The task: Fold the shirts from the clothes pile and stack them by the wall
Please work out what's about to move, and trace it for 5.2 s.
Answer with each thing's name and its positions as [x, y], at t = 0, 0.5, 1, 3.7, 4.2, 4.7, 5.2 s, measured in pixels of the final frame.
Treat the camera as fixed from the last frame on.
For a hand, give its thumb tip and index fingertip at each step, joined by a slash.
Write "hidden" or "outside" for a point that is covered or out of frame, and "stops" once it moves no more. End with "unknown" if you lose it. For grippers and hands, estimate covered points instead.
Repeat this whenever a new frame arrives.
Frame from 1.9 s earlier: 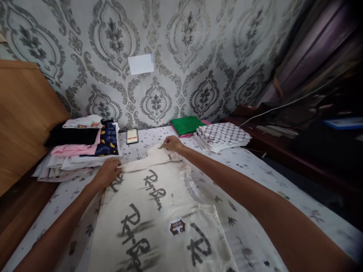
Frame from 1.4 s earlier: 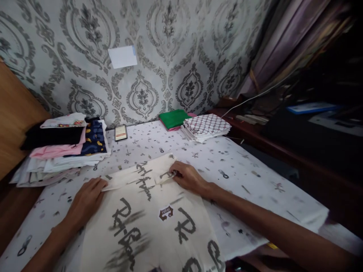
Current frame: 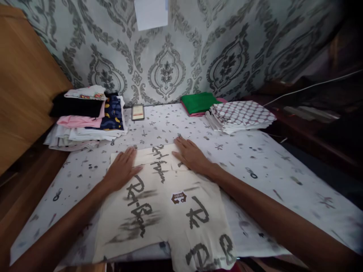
cream shirt with gray script lettering: [162, 200] [162, 200] [162, 201] [159, 180] [155, 176] stops
left hand: [140, 165]/[136, 151] [121, 167]/[117, 153] unknown
right hand: [173, 152]/[172, 141] [187, 159]/[187, 143] [242, 255]/[220, 235] [195, 179]/[188, 168] [172, 182]/[167, 162] [167, 187]/[161, 167] [156, 172]/[154, 156]

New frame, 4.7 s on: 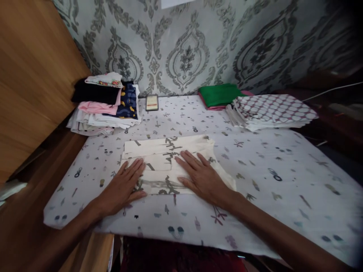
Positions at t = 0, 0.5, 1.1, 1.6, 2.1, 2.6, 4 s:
cream shirt with gray script lettering: [169, 165] [168, 165] [168, 167] [168, 165] [182, 163] [188, 167] [192, 167]
left hand: [145, 191]/[147, 164] [154, 172]/[151, 148] [129, 155]/[127, 143] [127, 145]/[124, 144] [145, 131]/[145, 128] [172, 143]/[173, 141] [186, 129]/[181, 131]
right hand: [180, 178]/[175, 158] [169, 163]/[168, 147] [192, 147]/[193, 138] [127, 195]/[122, 192] [156, 190]/[156, 188] [176, 182]/[176, 187] [191, 186]/[179, 174]

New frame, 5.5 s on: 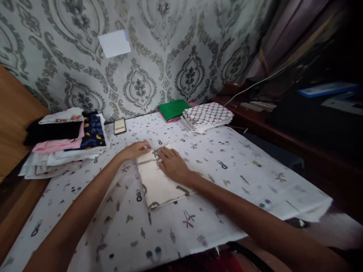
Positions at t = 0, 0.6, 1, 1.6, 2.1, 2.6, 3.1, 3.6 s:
left hand: [152, 150]/[151, 150] [147, 174]/[151, 172] [144, 223]/[152, 207] [147, 208]/[157, 196] [174, 221]/[173, 187] [139, 194]/[139, 188] [145, 199]/[136, 201] [136, 183]/[139, 187]
right hand: [158, 161]/[155, 152] [157, 162]/[157, 152] [157, 162]/[157, 152] [153, 160]/[149, 152] [127, 165]/[125, 155] [152, 150]/[152, 148] [159, 155]/[157, 152] [163, 156]/[165, 158]

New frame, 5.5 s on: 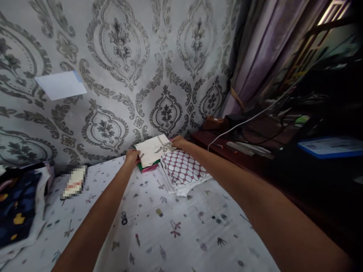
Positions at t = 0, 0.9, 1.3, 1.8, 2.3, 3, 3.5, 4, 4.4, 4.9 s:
left hand: [140, 146]/[139, 146] [155, 154]/[150, 147] [128, 183]/[128, 170] outside outside outside unknown

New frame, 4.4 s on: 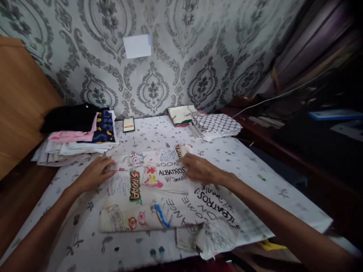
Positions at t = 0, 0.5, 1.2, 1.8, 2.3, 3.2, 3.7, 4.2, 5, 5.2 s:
white shirt with colorful doodles: [164, 193] [166, 191] [166, 184] [169, 187] [189, 182] [191, 182] [186, 186] [184, 192] [174, 186] [172, 186]
left hand: [113, 170]/[114, 165] [107, 153]/[108, 154] [106, 145]/[103, 143] [185, 144]/[187, 144] [198, 139]/[200, 136] [160, 216]/[159, 214] [137, 195]/[143, 193] [128, 167]/[128, 169] [121, 135]/[122, 132] [121, 138]/[124, 133]
right hand: [186, 172]/[176, 163] [182, 164]/[181, 168] [178, 129]/[180, 129] [205, 173]/[210, 174] [231, 166]/[236, 168] [222, 254]/[209, 246] [244, 258]/[231, 251] unknown

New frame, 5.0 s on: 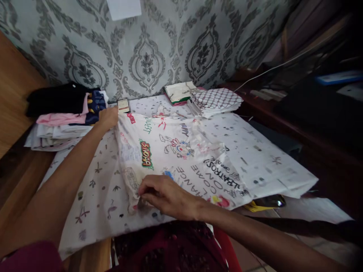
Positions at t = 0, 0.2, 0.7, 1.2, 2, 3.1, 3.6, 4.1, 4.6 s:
white shirt with colorful doodles: [173, 160] [171, 160] [171, 161] [173, 162] [169, 168] [172, 164] [173, 162] [172, 163] [170, 160]
left hand: [116, 116]/[117, 113] [117, 120]/[120, 115] [135, 212]/[141, 206] [116, 188]/[124, 192] [113, 203]/[121, 182] [120, 140]/[115, 138] [117, 132]/[117, 130] [150, 113]/[148, 112] [166, 96]/[165, 97]
right hand: [144, 197]/[140, 199] [145, 202]/[140, 203] [193, 208]/[190, 199] [177, 209]/[168, 198] [128, 195]/[125, 191] [135, 231]/[132, 217] [130, 230]/[130, 222] [177, 131]/[175, 133] [180, 129]/[180, 124]

